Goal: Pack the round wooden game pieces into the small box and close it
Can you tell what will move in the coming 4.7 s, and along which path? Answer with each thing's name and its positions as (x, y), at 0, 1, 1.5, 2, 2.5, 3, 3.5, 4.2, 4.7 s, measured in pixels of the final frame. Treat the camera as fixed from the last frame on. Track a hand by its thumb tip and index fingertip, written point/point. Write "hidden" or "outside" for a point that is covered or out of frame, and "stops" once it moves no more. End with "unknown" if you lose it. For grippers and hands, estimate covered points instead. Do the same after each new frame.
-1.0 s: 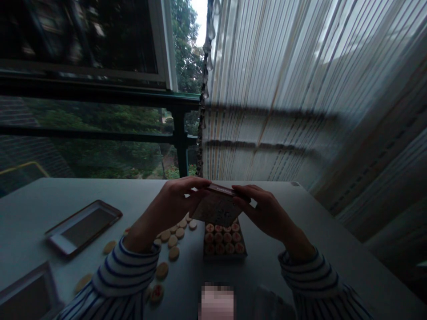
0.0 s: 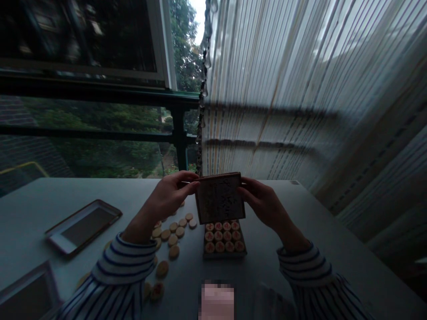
printed cardboard box lid: (221, 197) (222, 205) (218, 199) (218, 196) (225, 189) (219, 177) (225, 173) (227, 177) (224, 180)
left hand: (200, 184)/(199, 180) (217, 197)/(227, 184) (204, 187)/(207, 175) (202, 181)/(202, 170) (209, 196)/(209, 179) (205, 187)/(203, 173) (212, 201)/(214, 175) (209, 194)/(216, 182) (206, 192)/(210, 179)
right hand: (240, 190)/(235, 180) (231, 202)/(221, 187) (241, 193)/(234, 183) (241, 193)/(239, 171) (247, 185)/(248, 167) (238, 192)/(237, 177) (244, 185)/(242, 177) (245, 183)/(242, 178) (246, 191)/(242, 178)

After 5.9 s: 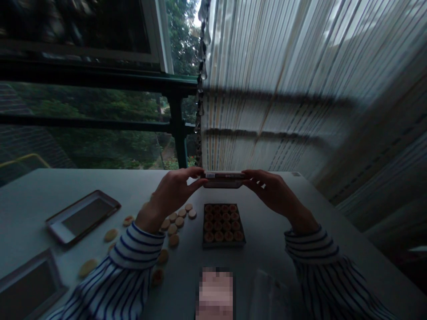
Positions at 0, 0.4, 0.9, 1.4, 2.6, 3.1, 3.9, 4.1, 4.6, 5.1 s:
printed cardboard box lid: (223, 179) (223, 183) (223, 189) (223, 191) (223, 194) (223, 196) (225, 197) (225, 197) (225, 200) (225, 202)
left hand: (206, 180)/(205, 172) (207, 184)/(208, 177) (207, 186)/(209, 181) (207, 187)/(209, 182) (206, 190)/(209, 186) (206, 192)/(209, 188) (207, 193)/(210, 189) (207, 194)/(209, 189) (208, 199)/(210, 193) unknown
right hand: (246, 182)/(241, 175) (245, 185)/(241, 178) (245, 188)/(239, 183) (244, 190)/(239, 185) (244, 193)/(238, 188) (244, 194)/(239, 191) (245, 196)/(242, 195) (245, 197)/(243, 196) (246, 201)/(243, 198) (248, 208)/(244, 201)

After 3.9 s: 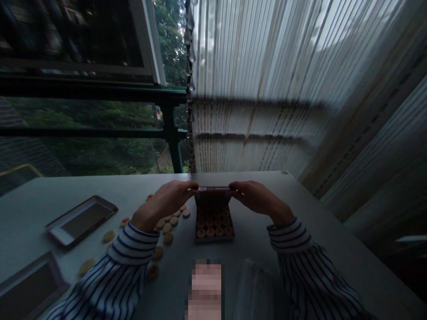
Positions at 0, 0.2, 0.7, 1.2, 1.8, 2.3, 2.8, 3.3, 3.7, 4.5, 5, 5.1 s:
printed cardboard box lid: (213, 195) (214, 195) (214, 198) (214, 200) (213, 205) (214, 211) (213, 211) (213, 212) stops
right hand: (232, 193)/(229, 193) (232, 194)/(231, 194) (232, 197)/(230, 195) (234, 203)/(231, 198) (234, 210)/(231, 202) (234, 218)/(232, 207) (235, 223)/(232, 212) (235, 227)/(232, 216) (236, 228)/(232, 218) (236, 234)/(229, 221) (236, 236)/(231, 225) (236, 236)/(231, 226)

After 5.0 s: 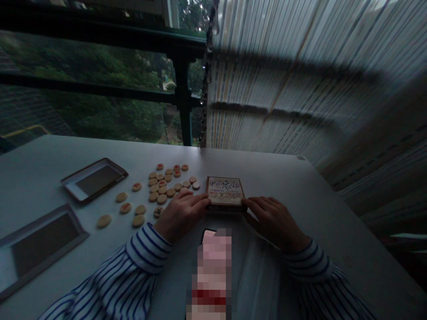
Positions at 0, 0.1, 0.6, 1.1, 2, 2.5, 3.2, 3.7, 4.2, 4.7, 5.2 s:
left hand: (206, 209)/(211, 202) (206, 210)/(211, 202) (206, 211)/(212, 204) (207, 212)/(212, 205) (209, 212)/(213, 199) (209, 213)/(214, 200) (209, 213)/(214, 201) (209, 213)/(213, 201) (211, 208)/(213, 199) (216, 197)/(217, 194) (216, 198)/(219, 187)
right hand: (248, 213)/(243, 202) (248, 213)/(243, 203) (247, 215)/(242, 205) (246, 215)/(243, 207) (244, 214)/(238, 204) (243, 215)/(238, 205) (244, 214)/(239, 205) (244, 214)/(239, 206) (243, 214)/(239, 206) (243, 210)/(239, 206) (230, 196)/(223, 182)

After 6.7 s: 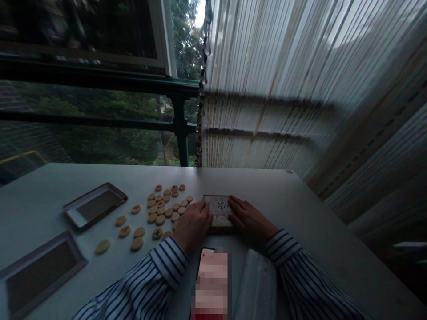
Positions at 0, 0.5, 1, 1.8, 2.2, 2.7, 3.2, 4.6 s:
left hand: (212, 214)/(213, 208) (210, 213)/(212, 209) (203, 204)/(205, 200) (207, 206)/(205, 201) (208, 205)/(205, 201) (209, 206)/(208, 200) (209, 207)/(207, 200) (209, 206)/(211, 203)
right hand: (231, 217)/(228, 200) (233, 209)/(231, 204) (233, 209)/(231, 205) (234, 209)/(232, 205) (234, 209)/(232, 205) (233, 209)/(232, 204) (237, 208)/(233, 202) (240, 203)/(235, 201)

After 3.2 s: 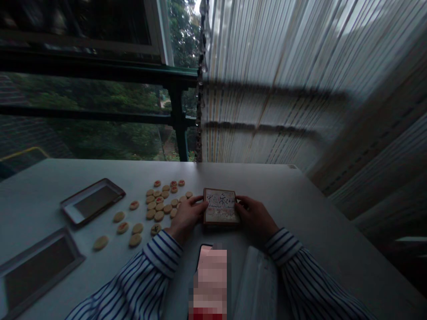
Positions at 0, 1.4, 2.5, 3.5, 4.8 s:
printed cardboard box lid: (220, 206) (224, 204) (230, 203) (259, 201) (273, 189)
small box base filled with round wooden pieces: (221, 227) (224, 225) (232, 224) (260, 220) (275, 203)
left hand: (209, 203)/(207, 196) (209, 202)/(210, 199) (215, 201)/(217, 198) (244, 196)/(243, 196) (263, 187)/(261, 189)
right hand: (237, 204)/(234, 198) (240, 199)/(236, 197) (247, 199)/(243, 195) (275, 197)/(269, 194) (285, 188)/(283, 186)

